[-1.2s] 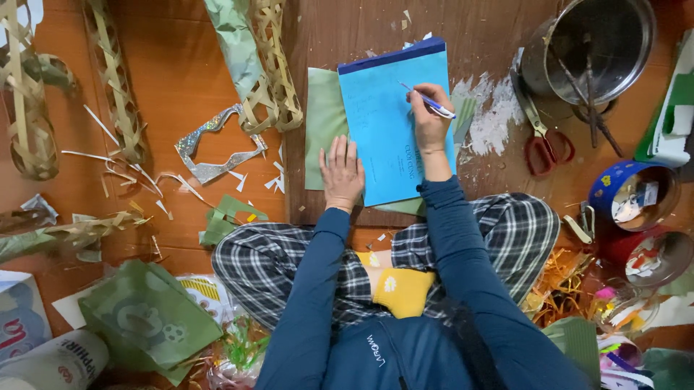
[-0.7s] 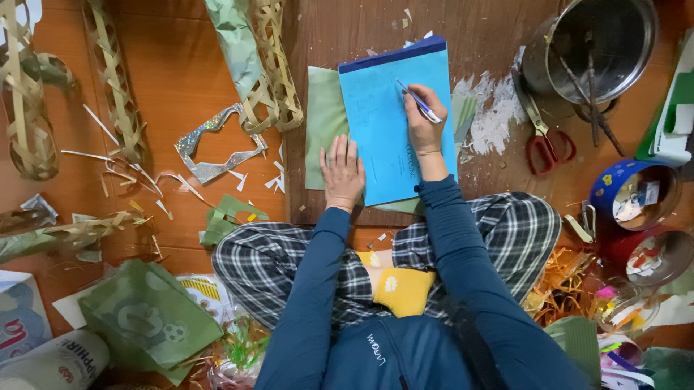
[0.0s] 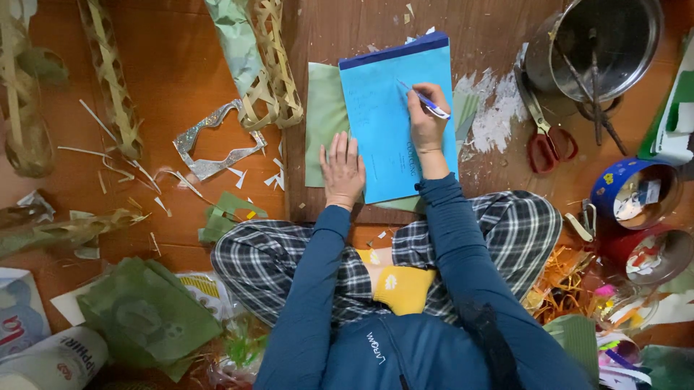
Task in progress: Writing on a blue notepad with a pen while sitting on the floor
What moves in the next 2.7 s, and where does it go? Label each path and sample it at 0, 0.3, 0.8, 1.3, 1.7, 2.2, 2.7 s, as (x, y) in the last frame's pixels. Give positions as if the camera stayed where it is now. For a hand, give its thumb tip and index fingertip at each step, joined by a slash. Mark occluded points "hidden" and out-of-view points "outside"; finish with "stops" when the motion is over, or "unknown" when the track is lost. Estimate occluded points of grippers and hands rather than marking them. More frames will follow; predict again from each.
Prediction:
blue and white pen: (427, 102) (432, 103) (430, 102) (429, 121) (427, 119) (427, 119) (421, 143)
right hand: (410, 91)/(413, 86) (414, 91)/(414, 92) (411, 91)/(412, 88) (414, 107)/(414, 105) (412, 105)/(412, 103) (411, 106)/(410, 105) (402, 128)/(406, 125)

